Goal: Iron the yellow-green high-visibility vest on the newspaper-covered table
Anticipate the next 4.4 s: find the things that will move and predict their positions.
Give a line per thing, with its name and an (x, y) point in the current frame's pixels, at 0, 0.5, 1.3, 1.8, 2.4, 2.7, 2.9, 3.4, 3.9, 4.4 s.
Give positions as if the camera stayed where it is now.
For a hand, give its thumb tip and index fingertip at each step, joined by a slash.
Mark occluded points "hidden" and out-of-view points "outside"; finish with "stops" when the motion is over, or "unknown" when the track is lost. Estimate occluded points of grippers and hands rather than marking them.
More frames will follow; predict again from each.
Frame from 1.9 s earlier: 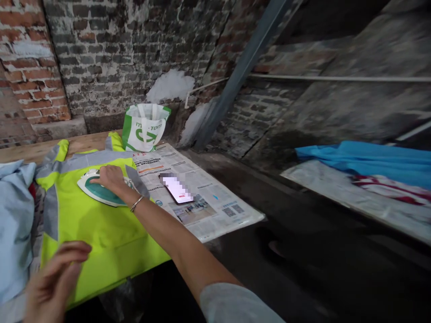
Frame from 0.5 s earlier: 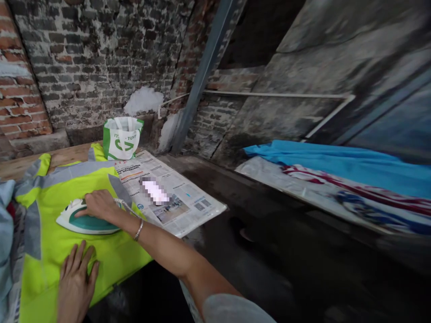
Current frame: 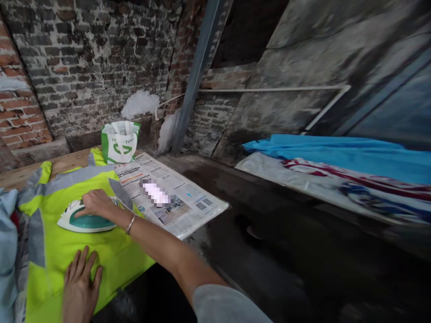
white and teal steam iron: (89, 216) (91, 208) (93, 211) (97, 221) (92, 204) (94, 221) (94, 220) (94, 210) (92, 219) (90, 217)
right hand: (72, 217)/(87, 205) (75, 204)/(88, 198) (77, 209)/(90, 200) (78, 217)/(92, 207) (77, 199)/(87, 194) (77, 217)/(91, 208) (77, 217)/(91, 207) (76, 203)/(89, 198) (77, 217)/(90, 206) (73, 215)/(87, 205)

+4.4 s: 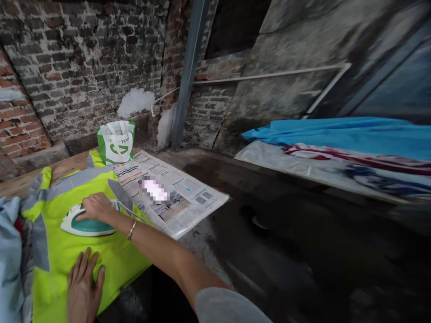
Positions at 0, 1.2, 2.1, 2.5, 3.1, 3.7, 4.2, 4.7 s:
white and teal steam iron: (91, 220) (96, 217) (95, 210) (94, 224) (96, 214) (98, 207) stops
left hand: (99, 270)/(97, 254) (99, 270)/(97, 255) (99, 270)/(97, 255) (100, 270)/(98, 257) (87, 247)/(71, 234) stops
right hand: (74, 220)/(87, 209) (80, 216)/(93, 206) (79, 207)/(91, 201) (82, 224)/(92, 210) (79, 212)/(91, 203) (81, 201)/(91, 196) (80, 204)/(92, 195) (81, 205)/(92, 197)

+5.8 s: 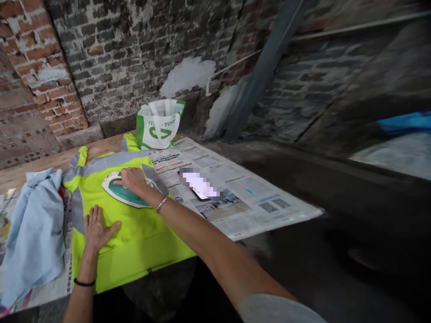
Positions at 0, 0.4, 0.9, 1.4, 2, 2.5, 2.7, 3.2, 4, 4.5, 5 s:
white and teal steam iron: (129, 190) (128, 198) (122, 187) (119, 179) (125, 191) (128, 189) (129, 193) (128, 190) (136, 204) (135, 203) (132, 192)
right hand: (113, 182)/(123, 178) (112, 194)/(123, 185) (107, 182)/(117, 177) (107, 172)/(113, 169) (110, 187)/(120, 180) (113, 181)/(122, 176) (113, 188)/(125, 181) (114, 181)/(122, 177) (120, 196)/(134, 189) (120, 197)/(133, 188) (117, 185)/(127, 179)

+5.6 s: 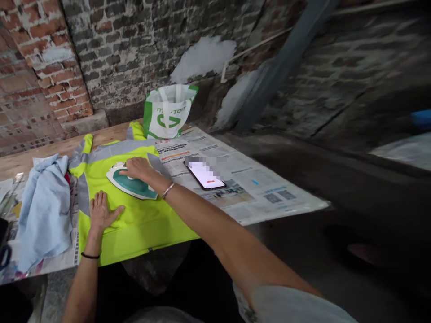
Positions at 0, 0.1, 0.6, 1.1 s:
white and teal steam iron: (133, 181) (135, 180) (145, 192) (136, 173)
right hand: (120, 174)/(129, 169) (120, 175)/(128, 169) (134, 179)/(145, 182) (127, 161)/(135, 166)

